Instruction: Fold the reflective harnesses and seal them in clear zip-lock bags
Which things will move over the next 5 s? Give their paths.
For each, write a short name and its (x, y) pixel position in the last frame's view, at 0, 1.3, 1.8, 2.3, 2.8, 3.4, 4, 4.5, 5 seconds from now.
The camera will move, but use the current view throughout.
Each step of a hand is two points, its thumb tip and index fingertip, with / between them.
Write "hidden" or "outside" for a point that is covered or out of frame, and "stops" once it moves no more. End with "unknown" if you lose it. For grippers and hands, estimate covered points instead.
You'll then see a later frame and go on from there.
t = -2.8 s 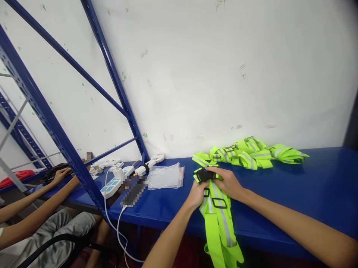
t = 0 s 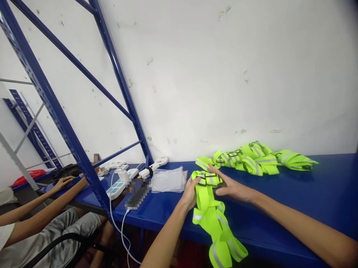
neon yellow reflective harness: (211, 203) (212, 190) (211, 181) (209, 181) (209, 184) (210, 184) (209, 180) (210, 180) (213, 179)
left hand: (202, 178)/(202, 173) (211, 190)/(199, 166) (209, 184)/(205, 175) (202, 176)/(206, 175) (203, 176)/(207, 175) (205, 178)/(208, 176) (204, 181)/(202, 173) (204, 180)/(203, 172) (206, 180)/(207, 173)
right hand: (215, 186)/(207, 167) (217, 179)/(210, 169) (211, 185)/(207, 171) (210, 185)/(206, 174) (209, 185)/(205, 176) (210, 181)/(206, 177) (210, 180)/(208, 167) (211, 183)/(206, 175) (215, 181)/(211, 173)

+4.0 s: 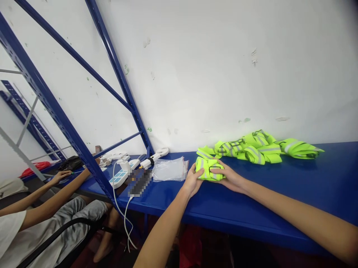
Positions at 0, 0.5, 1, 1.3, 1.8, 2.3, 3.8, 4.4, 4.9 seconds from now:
neon yellow reflective harness: (209, 169) (210, 169) (214, 168) (215, 168) (217, 164) (214, 168) (219, 164) (215, 166) (216, 166)
clear zip-lock bag: (169, 170) (169, 170) (169, 170) (169, 170) (170, 168) (187, 164) (192, 168) (192, 170) (195, 170)
left hand: (205, 169)/(203, 162) (205, 169)/(203, 161) (207, 168)/(207, 162) (206, 172)/(204, 160) (184, 170)/(180, 160) (200, 165)/(200, 156) (215, 178)/(206, 155) (215, 180)/(206, 156) (215, 176)/(208, 155)
right hand: (211, 169)/(208, 157) (212, 171)/(207, 164) (216, 170)/(212, 162) (216, 169)/(214, 160) (217, 166)/(216, 158) (215, 167)/(213, 160) (219, 163)/(219, 158) (217, 170)/(214, 160) (217, 171)/(215, 157)

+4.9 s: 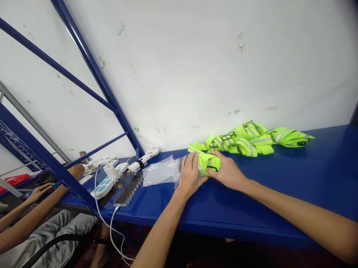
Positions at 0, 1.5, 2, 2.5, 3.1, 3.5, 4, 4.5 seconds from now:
neon yellow reflective harness: (208, 164) (204, 166) (206, 170) (207, 167) (198, 167) (186, 176) (199, 186) (194, 189)
clear zip-lock bag: (186, 171) (186, 169) (188, 172) (194, 172) (196, 169) (189, 177) (204, 182) (199, 186)
left hand: (208, 175)/(199, 153) (205, 175)/(195, 152) (208, 178)/(200, 158) (212, 178)/(204, 157) (213, 173)/(210, 156) (225, 181)/(224, 161) (209, 157)/(208, 154) (201, 153)/(202, 161)
right hand: (209, 169)/(206, 154) (205, 172)/(200, 156) (208, 172)/(200, 162) (210, 170)/(204, 160) (209, 169)/(206, 166) (210, 172)/(201, 171) (216, 155)/(204, 160) (208, 171)/(198, 163)

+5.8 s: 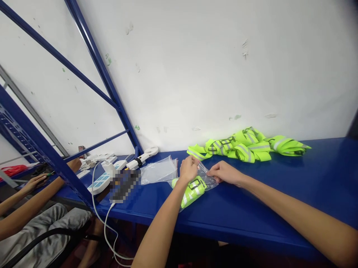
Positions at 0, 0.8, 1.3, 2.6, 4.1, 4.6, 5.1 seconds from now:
neon yellow reflective harness: (192, 191) (193, 192) (193, 191) (194, 191) (180, 163) (165, 152) (168, 152)
clear zip-lock bag: (196, 187) (197, 187) (197, 186) (199, 187) (182, 158) (169, 152) (171, 152)
left hand: (198, 160)/(198, 164) (195, 158)/(196, 164) (193, 160)/(194, 164) (205, 168)/(209, 161) (154, 135)/(157, 134) (179, 154)/(182, 155) (204, 168)/(207, 168)
right hand: (206, 174)/(214, 180) (206, 175)/(210, 180) (207, 174)/(208, 179) (207, 171)/(209, 176) (197, 147)/(194, 148) (197, 148)/(193, 144) (217, 153)/(217, 142)

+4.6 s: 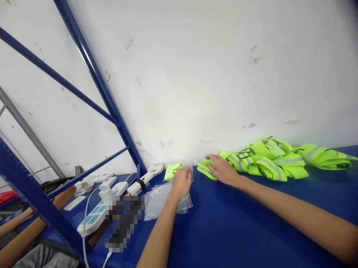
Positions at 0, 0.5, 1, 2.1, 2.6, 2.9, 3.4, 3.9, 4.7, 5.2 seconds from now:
neon yellow reflective harness: (230, 162) (227, 164) (225, 173) (225, 191) (246, 189) (249, 188) (252, 195) (252, 205) (256, 206) (257, 211)
left hand: (191, 173)/(194, 174) (226, 191)/(229, 191) (220, 186)/(224, 170) (228, 184)/(230, 188) (246, 201)/(241, 178) (220, 179)/(220, 174) (214, 181)/(216, 169) (222, 178)/(220, 173) (229, 178)/(226, 169) unknown
right hand: (212, 165)/(206, 160) (237, 170)/(233, 155) (244, 180)/(236, 171) (249, 193)/(231, 174) (260, 168)/(254, 166) (267, 158)/(264, 163) (269, 157)/(267, 158) (252, 182)/(241, 166) (253, 180)/(241, 171) (261, 175)/(244, 159)

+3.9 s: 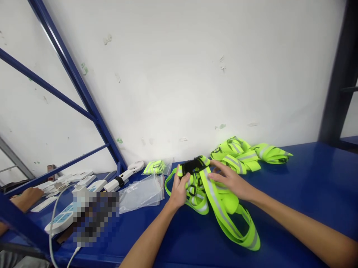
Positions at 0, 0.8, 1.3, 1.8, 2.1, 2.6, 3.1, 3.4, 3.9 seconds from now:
neon yellow reflective harness: (213, 195) (215, 195) (215, 199) (214, 195) (210, 190) (209, 196) (217, 169) (217, 178) (219, 185)
right hand: (209, 175)/(204, 162) (209, 173)/(204, 166) (216, 169)/(206, 156) (215, 174)/(205, 156) (213, 162)/(200, 165) (207, 186)/(200, 162) (222, 157)/(223, 140) (223, 164)/(214, 145) (215, 166)/(214, 150)

